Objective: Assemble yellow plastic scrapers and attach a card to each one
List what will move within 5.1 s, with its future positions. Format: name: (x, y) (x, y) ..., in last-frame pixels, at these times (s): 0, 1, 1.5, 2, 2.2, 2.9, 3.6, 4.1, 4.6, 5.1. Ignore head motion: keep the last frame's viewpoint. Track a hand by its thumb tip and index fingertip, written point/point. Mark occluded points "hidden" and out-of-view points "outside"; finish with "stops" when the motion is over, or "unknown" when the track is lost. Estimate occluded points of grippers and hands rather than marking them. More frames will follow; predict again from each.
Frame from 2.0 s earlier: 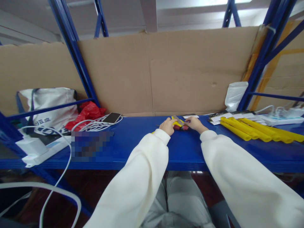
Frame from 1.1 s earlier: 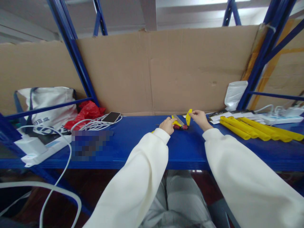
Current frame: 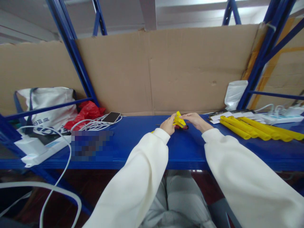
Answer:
yellow plastic blade clamp plate: (178, 118) (179, 120) (179, 120) (180, 120) (181, 122) (183, 123) (177, 116) (178, 121) (178, 124) (178, 123)
left hand: (175, 126)/(176, 114) (174, 125)/(177, 123) (173, 125)/(178, 120) (173, 125)/(178, 122) (174, 126)/(180, 124) (177, 127)/(182, 125) (173, 123)/(176, 118) (172, 125)/(175, 119) (173, 127)/(177, 122) (172, 127)/(178, 122)
right hand: (177, 116)/(179, 119) (198, 118)/(196, 115) (196, 122)/(192, 120) (194, 122)/(193, 123) (187, 118)/(186, 120) (180, 118)/(182, 117) (175, 119)/(180, 122) (177, 117)/(178, 121) (198, 121)/(195, 118) (198, 121)/(194, 121)

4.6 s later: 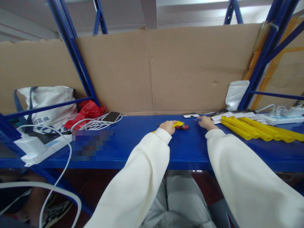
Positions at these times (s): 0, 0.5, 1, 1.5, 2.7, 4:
yellow plastic scraper: (175, 124) (175, 124) (174, 117) (168, 121) (169, 127) (169, 127)
yellow plastic blade clamp plate: (179, 124) (179, 123) (177, 115) (168, 110) (171, 117) (171, 116)
left hand: (174, 127)/(178, 122) (173, 127)/(178, 122) (173, 121)/(176, 112) (174, 116)/(171, 115) (174, 122)/(174, 119) (176, 122)/(173, 119)
right hand: (199, 121)/(195, 118) (199, 122)/(195, 121) (199, 121)/(196, 122) (196, 122)/(196, 121) (189, 128)/(185, 129) unknown

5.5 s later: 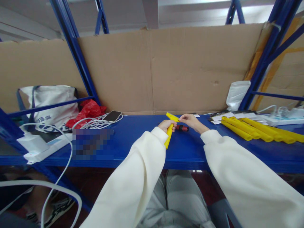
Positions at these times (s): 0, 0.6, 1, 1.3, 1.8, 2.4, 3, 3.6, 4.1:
yellow plastic blade clamp plate: (172, 117) (172, 117) (173, 116) (174, 116) (171, 115) (164, 115) (162, 118) stops
red and black screwdriver: (181, 128) (181, 128) (181, 128) (181, 128) (181, 128) (179, 121) (190, 109) stops
left hand: (176, 124)/(176, 122) (176, 123)/(177, 121) (177, 123)/(177, 120) (177, 122)/(178, 120) (175, 120)/(175, 117) (169, 120)/(167, 117) (168, 122)/(166, 119) (168, 122)/(168, 119) (168, 123)/(168, 120)
right hand: (176, 119)/(180, 120) (176, 118)/(181, 117) (177, 118)/(180, 115) (177, 118)/(180, 115) (176, 116)/(180, 118) (180, 121)/(185, 121) (198, 99)/(199, 104) (196, 99)/(198, 104) (194, 102)/(197, 103)

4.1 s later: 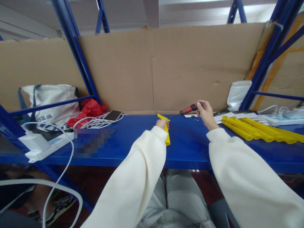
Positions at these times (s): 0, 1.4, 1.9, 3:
left hand: (168, 122)/(169, 120) (169, 122)/(170, 120) (168, 118)/(169, 119) (167, 116)/(169, 118)
right hand: (195, 102)/(198, 102) (197, 100)/(202, 106) stops

